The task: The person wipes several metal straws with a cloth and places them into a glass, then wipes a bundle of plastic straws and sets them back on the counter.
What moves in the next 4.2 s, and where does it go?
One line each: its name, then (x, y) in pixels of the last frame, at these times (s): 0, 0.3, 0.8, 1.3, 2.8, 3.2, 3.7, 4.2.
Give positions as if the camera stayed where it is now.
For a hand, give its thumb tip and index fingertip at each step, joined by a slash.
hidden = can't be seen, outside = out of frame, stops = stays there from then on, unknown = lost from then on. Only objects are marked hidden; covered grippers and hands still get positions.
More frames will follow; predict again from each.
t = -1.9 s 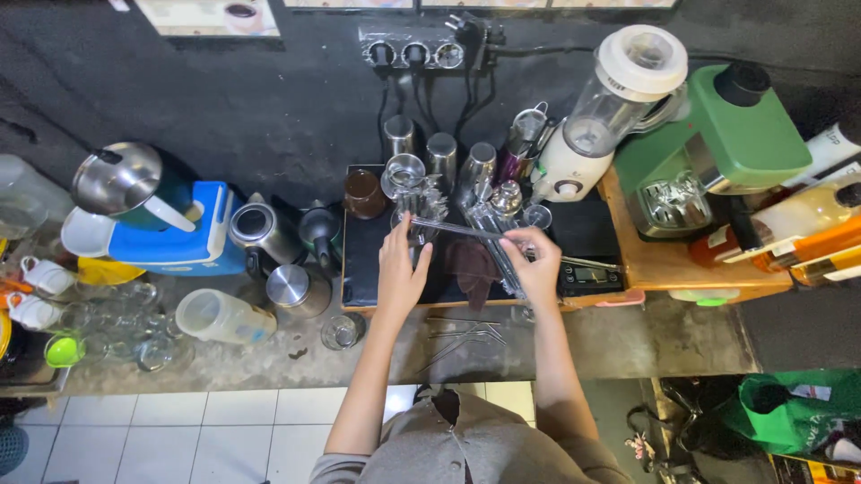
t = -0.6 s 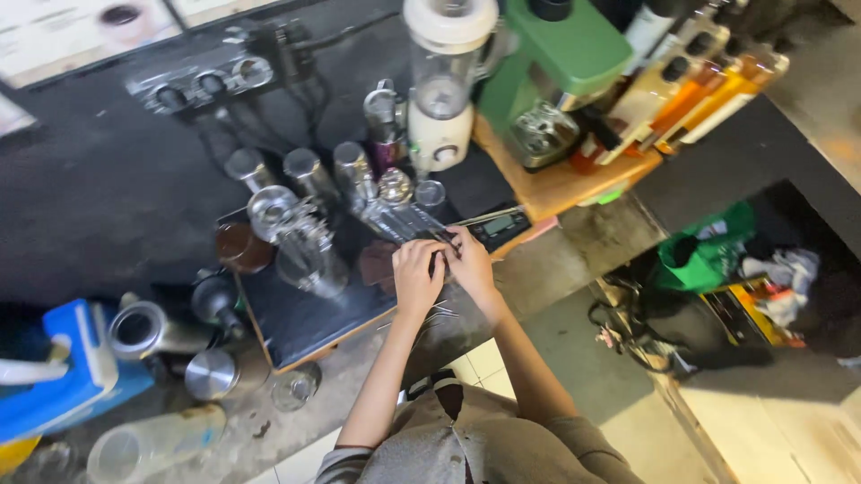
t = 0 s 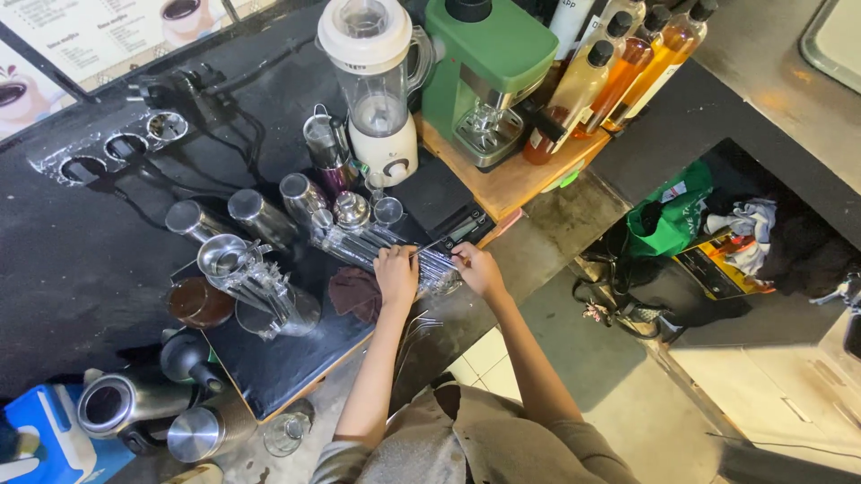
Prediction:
plastic-wrapped straw: (444, 239) (453, 240) (432, 236) (349, 263) hidden hidden hidden hidden
plastic-wrapped straw: hidden hidden hidden hidden hidden (381, 258) (360, 273) (306, 304)
left hand: (416, 256)/(414, 249) (420, 261)/(420, 252) (380, 271)/(377, 259) (284, 311)/(279, 300) (393, 300)/(387, 284) (402, 304)/(394, 284) (371, 291)/(340, 261) (293, 323)/(244, 306)
right hand: (453, 258)/(455, 251) (463, 238)/(470, 231) (448, 227)/(446, 213) (389, 233)/(376, 234) (399, 277)/(402, 272) (407, 278)/(411, 274) (389, 285)/(387, 280) (348, 306)/(345, 300)

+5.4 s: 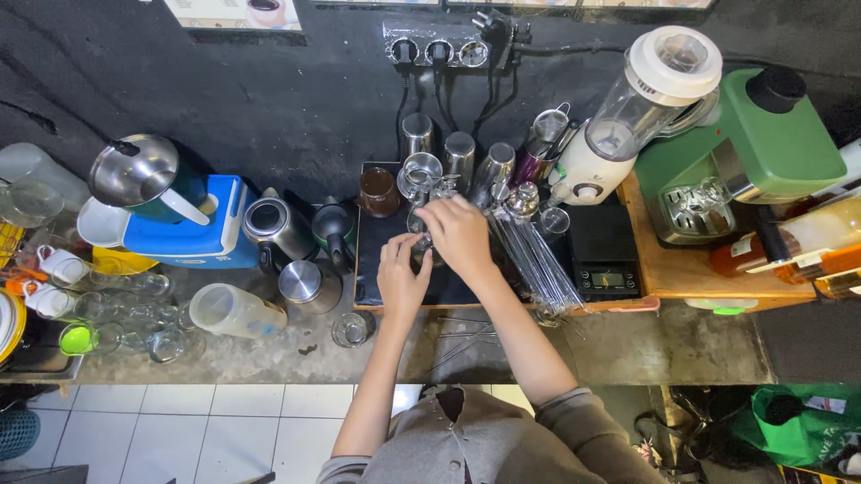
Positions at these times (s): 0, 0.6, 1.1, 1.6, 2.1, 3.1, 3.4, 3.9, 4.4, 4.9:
plastic-wrapped straw: hidden hidden hidden (557, 252) (514, 237) (432, 254) (424, 225) hidden hidden hidden
left hand: (428, 252)/(419, 237) (499, 261)/(498, 251) (558, 305)/(570, 286) (551, 303)/(561, 281) (506, 244)/(492, 212) (420, 263)/(417, 262) (422, 244)/(417, 240) (495, 257)/(495, 245) (548, 300)/(553, 281) (540, 308)/(548, 289)
right hand: (420, 211)/(428, 213) (509, 243)/(513, 232) (577, 283)/(582, 272) (571, 278)/(573, 270) (522, 265)/(522, 256) (432, 252)/(428, 241) (431, 257)/(430, 244) (495, 264)/(495, 250) (557, 294)/(562, 288) (558, 287)/(561, 288)

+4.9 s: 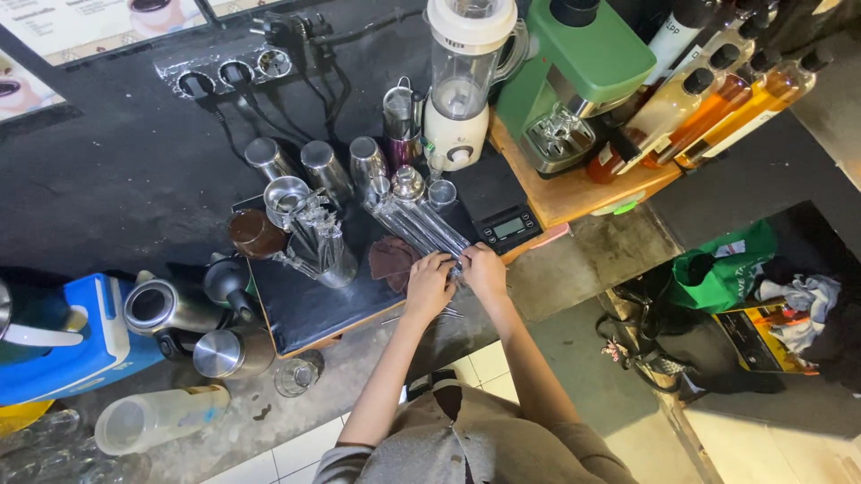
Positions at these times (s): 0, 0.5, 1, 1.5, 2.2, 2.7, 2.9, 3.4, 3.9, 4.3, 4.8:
plastic-wrapped straw: (443, 234) (428, 228) (380, 244) (328, 261) (297, 265) hidden hidden hidden hidden hidden hidden
plastic-wrapped straw: hidden hidden hidden hidden hidden hidden hidden (432, 235) (383, 230) (365, 249) (349, 251)
left hand: (452, 284)/(452, 263) (445, 265)/(426, 230) (378, 258)/(347, 230) (293, 290)/(256, 278) (318, 294)/(302, 280) (365, 285)/(358, 275) (403, 280)/(397, 265) (442, 287)/(437, 262) (405, 260)/(362, 224) (332, 268)/(303, 241) (334, 285)/(318, 269)
right hand: (462, 257)/(465, 256) (453, 245)/(453, 240) (410, 265)/(409, 261) (385, 248)/(388, 241) (305, 268)/(306, 268) (367, 257)/(367, 248) (418, 254)/(417, 244) (451, 258)/(453, 253) (423, 257)/(422, 250) (413, 247)/(408, 241) (379, 224)/(374, 218)

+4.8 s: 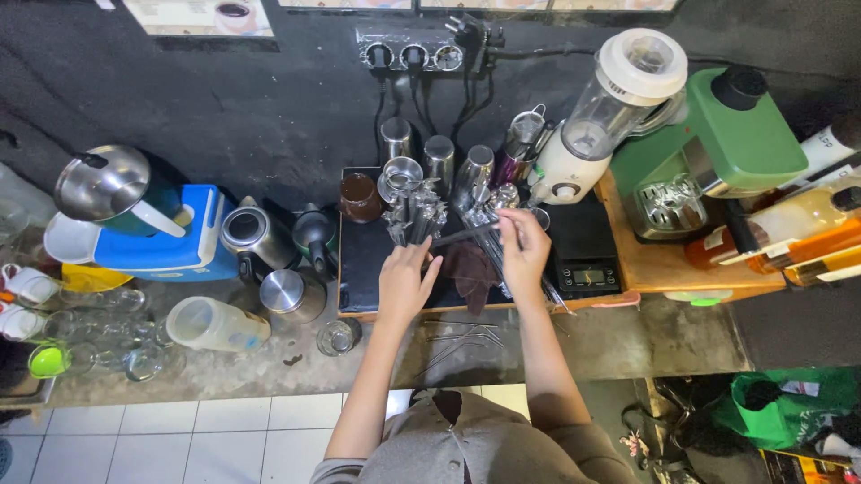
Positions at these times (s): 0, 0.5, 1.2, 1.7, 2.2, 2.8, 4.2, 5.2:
plastic-wrapped straw: (464, 234) (412, 232) hidden hidden hidden hidden hidden hidden
plastic-wrapped straw: hidden hidden hidden hidden (546, 256) (502, 248) hidden hidden
left hand: (439, 259)/(430, 240) (418, 261)/(415, 247) (510, 275)/(512, 264) (550, 318)/(562, 288) (547, 300)/(550, 271) (515, 264)/(484, 215) (419, 258)/(412, 226) (535, 308)/(553, 285)
right hand: (501, 219)/(500, 213) (416, 236)/(414, 231) (521, 259)/(521, 252) (567, 303)/(576, 296) (570, 292)/(569, 280) (514, 285)/(517, 277) (425, 252)/(427, 236) (558, 295)/(562, 286)

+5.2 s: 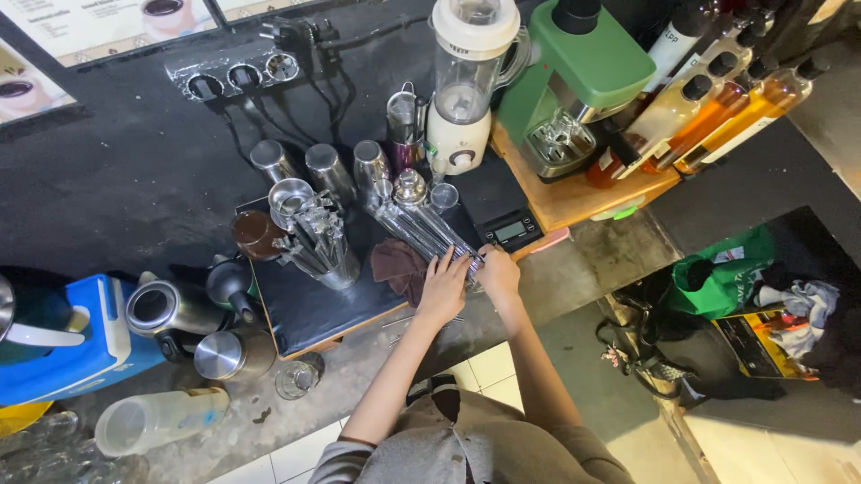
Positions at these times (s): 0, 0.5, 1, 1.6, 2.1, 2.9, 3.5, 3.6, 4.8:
plastic-wrapped straw: (455, 235) (454, 234) (409, 235) (349, 271) (324, 277) hidden hidden hidden hidden
left hand: (461, 286)/(469, 259) (461, 289)/(466, 262) (415, 254)/(386, 221) (332, 283)/(315, 262) (305, 296)/(301, 286) (340, 275)/(333, 263) (429, 288)/(426, 267) (429, 288)/(425, 270) (332, 277)/(293, 253)
right hand: (481, 264)/(481, 255) (477, 258)/(476, 252) (434, 264)/(435, 258) (373, 280)/(371, 275) (335, 279)/(323, 273) (357, 272)/(349, 262) (435, 272)/(434, 261) (436, 272)/(435, 261) (370, 278)/(367, 270)

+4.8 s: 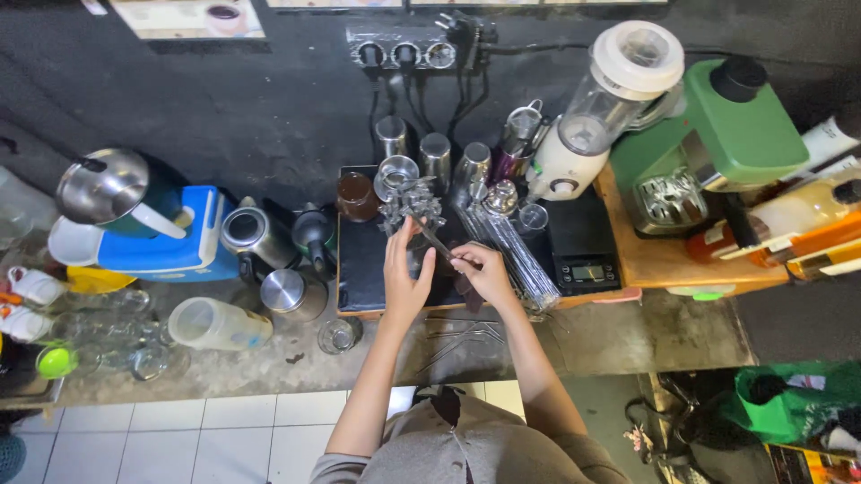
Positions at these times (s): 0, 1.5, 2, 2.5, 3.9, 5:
plastic-wrapped straw: (435, 241) (406, 235) (396, 233) (403, 224) hidden hidden
plastic-wrapped straw: hidden hidden hidden hidden (469, 232) (410, 238)
left hand: (432, 249)/(408, 215) (393, 242)/(394, 236) (396, 246)/(393, 235) (415, 255)/(410, 247) (474, 249)/(450, 212) (413, 262)/(403, 237)
right hand: (453, 263)/(453, 255) (412, 213)/(415, 210) (392, 214)/(395, 214) (417, 247)/(414, 228) (492, 265)/(494, 258) (422, 214)/(422, 206)

